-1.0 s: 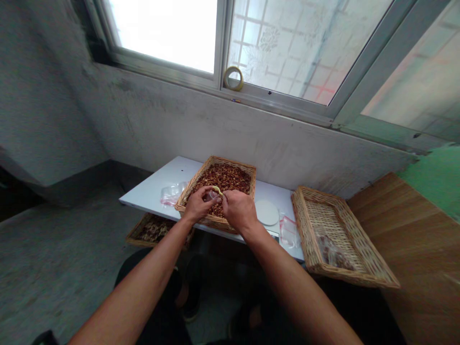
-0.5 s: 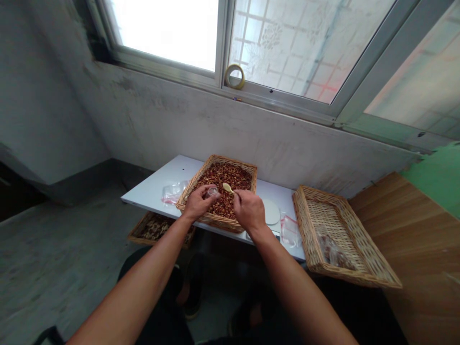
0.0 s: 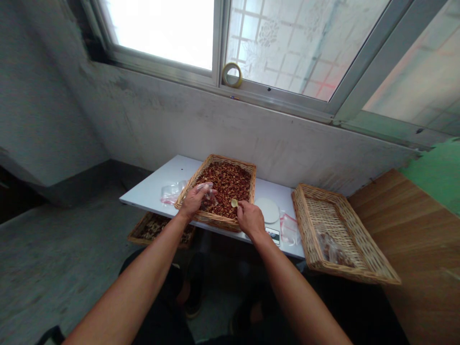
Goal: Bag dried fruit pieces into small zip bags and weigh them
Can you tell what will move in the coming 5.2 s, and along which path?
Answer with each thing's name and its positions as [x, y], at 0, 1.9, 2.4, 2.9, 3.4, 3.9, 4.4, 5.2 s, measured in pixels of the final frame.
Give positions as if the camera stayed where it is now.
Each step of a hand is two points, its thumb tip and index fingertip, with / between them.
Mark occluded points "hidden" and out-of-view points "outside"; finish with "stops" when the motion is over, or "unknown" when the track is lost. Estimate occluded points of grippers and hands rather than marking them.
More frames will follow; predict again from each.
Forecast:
small clear zip bag: [207, 192] [270, 211] [270, 211] [295, 217] [326, 225] [327, 240] [327, 240] hidden
small clear zip bag: hidden hidden hidden hidden hidden hidden [290, 239] [256, 260]
left hand: [208, 185]/[212, 184] [219, 199]/[218, 197] [219, 199]/[218, 196] [220, 199]/[218, 197] [220, 199]/[217, 197] [221, 200]/[218, 198] [222, 200]/[218, 198] [243, 253]/[253, 259]
right hand: [240, 206]/[237, 205] [292, 220]/[290, 222] unknown

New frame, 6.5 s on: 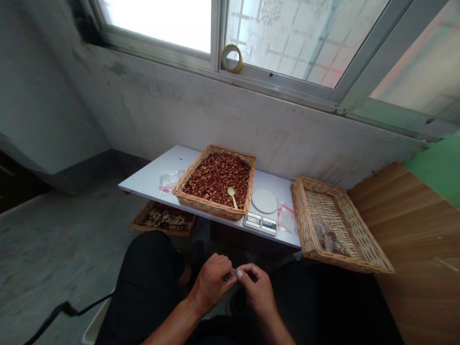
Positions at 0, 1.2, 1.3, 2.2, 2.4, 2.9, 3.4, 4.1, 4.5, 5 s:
small clear zip bag: [235, 274] [236, 281] [236, 280] [233, 258] [234, 261] [237, 264] [236, 261] [235, 268] [236, 268] [236, 262]
left hand: [238, 273]/[230, 281] [234, 280]/[233, 290] [234, 278]/[233, 288] [229, 263]/[232, 266] [231, 262]/[234, 259] [233, 282]/[242, 244] [237, 269]/[241, 247] [235, 279]/[243, 253] [241, 280]/[246, 259] [242, 269]/[242, 256]
right hand: [238, 270]/[237, 275] [239, 281]/[236, 284] [240, 279]/[237, 282] [236, 262]/[236, 265] [239, 263]/[237, 266] [241, 257]/[241, 260] [242, 259]/[246, 261] [236, 272]/[234, 269] [239, 268]/[235, 285] [244, 264]/[233, 276]

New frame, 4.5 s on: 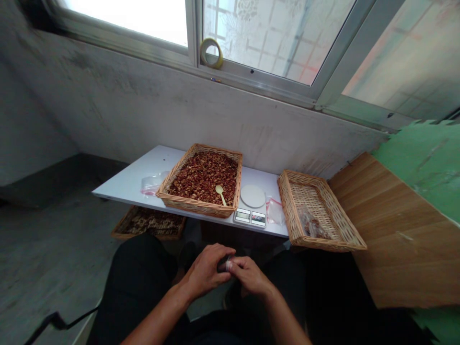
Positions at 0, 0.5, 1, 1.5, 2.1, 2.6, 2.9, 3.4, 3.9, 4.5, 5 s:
pale yellow plastic spoon: [221, 195] [221, 195] [221, 195] [221, 195] [221, 195] [220, 193] [218, 186] [219, 189] [211, 190] [207, 182] [209, 173]
small clear zip bag: [227, 264] [226, 258] [226, 260] [220, 243] [208, 214] [191, 177] [190, 178] stops
left hand: [232, 275]/[236, 254] [232, 263]/[232, 252] [229, 276]/[231, 250] [223, 252]/[225, 236] [210, 218]/[208, 205] [197, 178]/[191, 171] [196, 179]/[189, 172] [195, 180]/[188, 173] [196, 180]/[188, 173] [195, 180]/[187, 173] [198, 182]/[190, 174]
right hand: [229, 264]/[227, 281] [234, 259]/[224, 272] [230, 261]/[224, 271] [226, 248]/[221, 250] [232, 211]/[227, 208] [220, 200]/[226, 198] [224, 191]/[226, 192] [224, 188]/[223, 193] [214, 191]/[212, 194] [211, 184]/[207, 188] [216, 173]/[213, 179]

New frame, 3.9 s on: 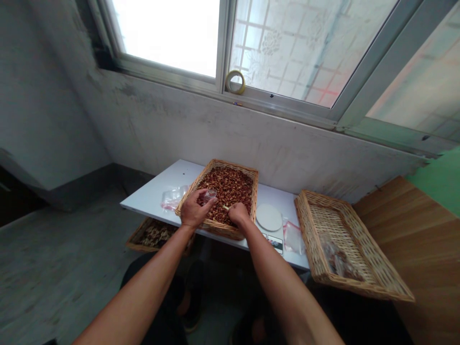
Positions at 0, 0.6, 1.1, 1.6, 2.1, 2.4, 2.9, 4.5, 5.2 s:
pale yellow plastic spoon: [228, 208] [225, 200] [228, 191] [218, 194] [238, 199] [228, 203] [227, 198] hidden [223, 188]
right hand: [230, 209]/[228, 212] [229, 202]/[224, 206] [235, 192]/[232, 198] [223, 193]/[223, 195] [243, 200]/[241, 204] [234, 204]/[231, 208] [233, 198]/[231, 202] unknown

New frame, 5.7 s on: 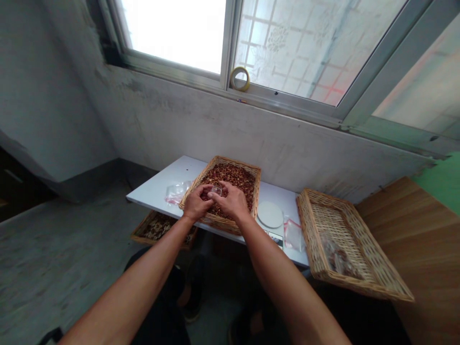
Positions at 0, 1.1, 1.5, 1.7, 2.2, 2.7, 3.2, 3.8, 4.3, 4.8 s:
small clear zip bag: [216, 192] [271, 212] [272, 215] [272, 215] [272, 215] [272, 215] [262, 201] [224, 197] [227, 197] [228, 198]
left hand: [218, 197]/[213, 187] [217, 196]/[216, 190] [218, 195]/[217, 191] [218, 195]/[216, 191] [218, 195]/[217, 192] [219, 196]/[216, 193] [219, 197]/[217, 194] [219, 198]/[219, 199] [229, 188]/[221, 196] [232, 187]/[225, 194]
right hand: [213, 194]/[221, 183] [279, 209]/[281, 208] [295, 223]/[294, 222] [296, 225]/[294, 225] [290, 223]/[288, 229] [283, 219]/[283, 224] [267, 194]/[270, 192] [231, 195]/[232, 197] [233, 197]/[232, 199] [235, 197]/[234, 200]

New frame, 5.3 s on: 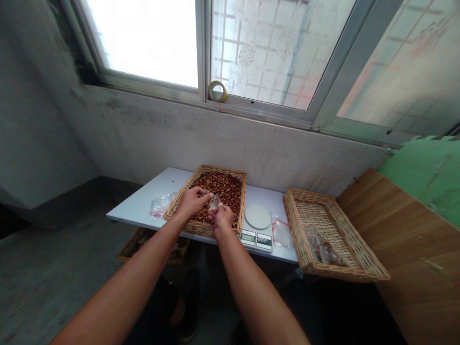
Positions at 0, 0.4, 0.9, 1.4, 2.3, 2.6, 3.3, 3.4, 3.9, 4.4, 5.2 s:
small clear zip bag: [214, 203] [214, 202] [277, 203] [326, 247] [318, 243] [318, 243] hidden hidden hidden hidden hidden
small clear zip bag: hidden hidden hidden hidden [280, 230] [280, 230] [281, 231] [281, 231] [282, 234] [283, 236] [258, 266]
left hand: [214, 194]/[208, 196] [210, 197]/[205, 199] [209, 206]/[207, 206] [210, 208]/[208, 208] [209, 208]/[207, 209] [209, 209]/[207, 209] [209, 209]/[206, 209] [209, 208]/[206, 209] [209, 209]/[206, 209] [228, 229]/[228, 231] [248, 258]/[249, 256]
right hand: [220, 202]/[218, 206] [221, 201]/[222, 203] [289, 200]/[288, 200] [309, 242]/[306, 236] [286, 240]/[282, 229] [284, 239]/[281, 232] [283, 241]/[285, 243] [281, 241]/[285, 245] [292, 243]/[288, 241] [290, 242]/[285, 240] [276, 251]/[274, 253]

